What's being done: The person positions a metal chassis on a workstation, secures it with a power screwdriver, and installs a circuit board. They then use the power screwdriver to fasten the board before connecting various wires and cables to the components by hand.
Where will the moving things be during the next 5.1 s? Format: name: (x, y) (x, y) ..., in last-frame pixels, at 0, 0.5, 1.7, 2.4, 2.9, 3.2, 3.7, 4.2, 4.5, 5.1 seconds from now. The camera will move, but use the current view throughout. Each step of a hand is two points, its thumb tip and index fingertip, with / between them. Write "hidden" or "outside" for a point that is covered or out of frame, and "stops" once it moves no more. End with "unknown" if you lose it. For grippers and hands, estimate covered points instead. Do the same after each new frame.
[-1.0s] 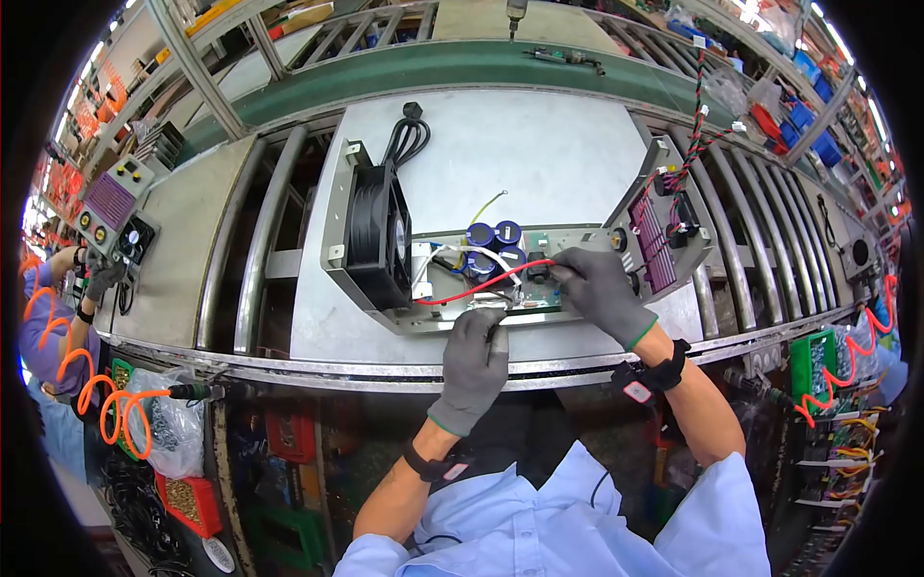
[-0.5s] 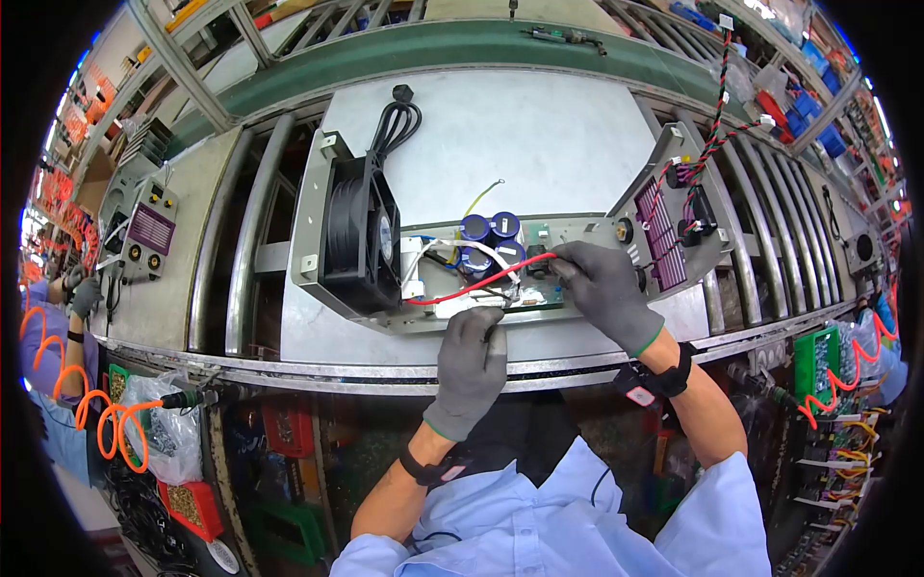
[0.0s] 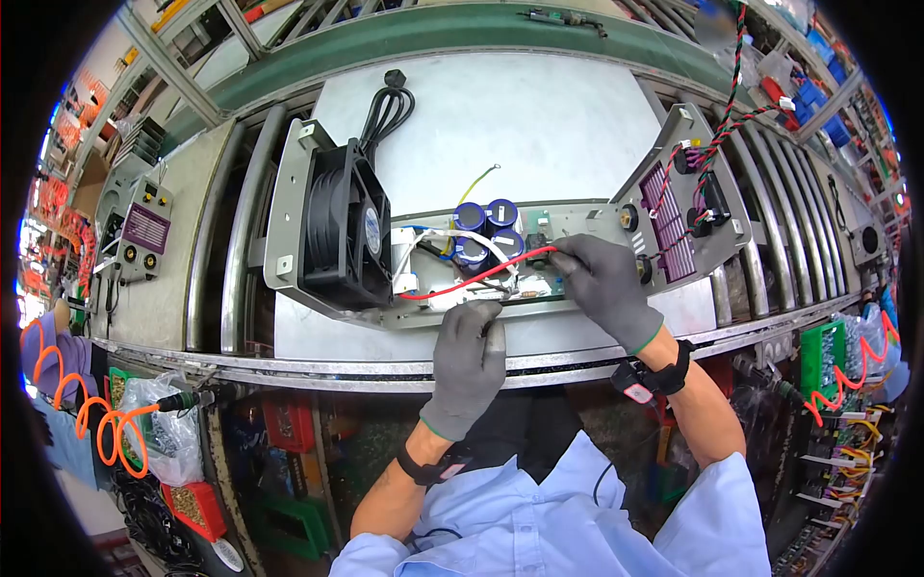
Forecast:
black-sleeved cable with white connectors: hidden hidden hidden (792, 468) hidden hidden (657, 46) (695, 51) (685, 32) (643, 94)
left hand: (494, 328)/(495, 310) (487, 335)/(492, 310) (499, 335)/(502, 316) (504, 343)/(512, 322) (506, 345)/(509, 329) (503, 345)/(505, 327) (493, 339)/(497, 324) (498, 338)/(499, 324) (507, 339)/(508, 323) (517, 346)/(514, 326)
right hand: (556, 257)/(557, 247) (583, 356)/(594, 344) (724, 424)/(728, 431) (787, 461)/(788, 468) unknown

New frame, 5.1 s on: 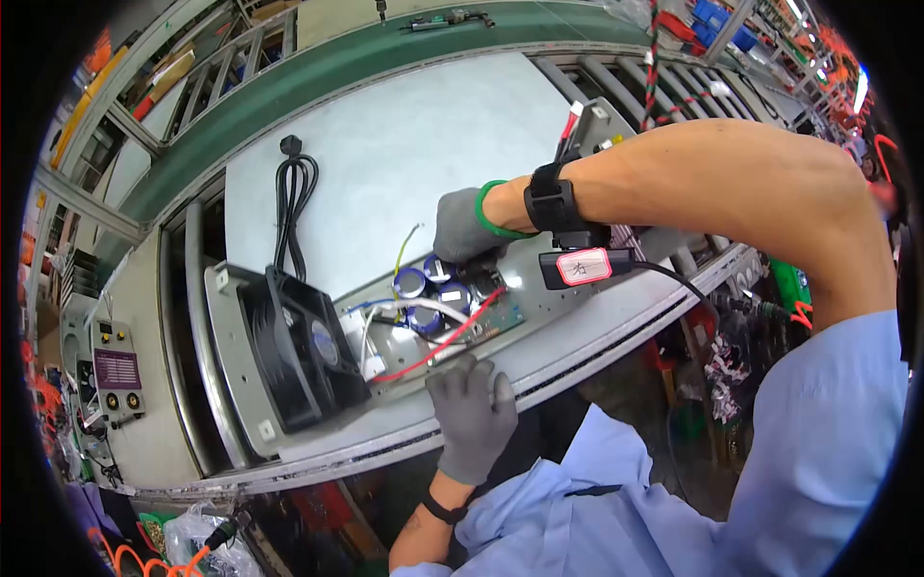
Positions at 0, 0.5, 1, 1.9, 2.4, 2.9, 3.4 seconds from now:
black-sleeved cable with white connectors: (560, 157) (585, 231) (711, 324) stops
yellow-green ground wire: (401, 250) (401, 250) (401, 250) (381, 266) hidden hidden hidden
left hand: (499, 376)/(491, 360) (496, 377)/(489, 364) (494, 378)/(490, 368) (478, 375)/(441, 356) (458, 349)/(427, 332) (453, 364)/(415, 333) (456, 366)/(419, 344)
right hand: (457, 264)/(475, 257) (456, 254)/(471, 268) (468, 230)/(463, 218) (380, 276)/(392, 253) (384, 278)/(382, 254) (390, 282)/(392, 271) (398, 232)/(395, 219)

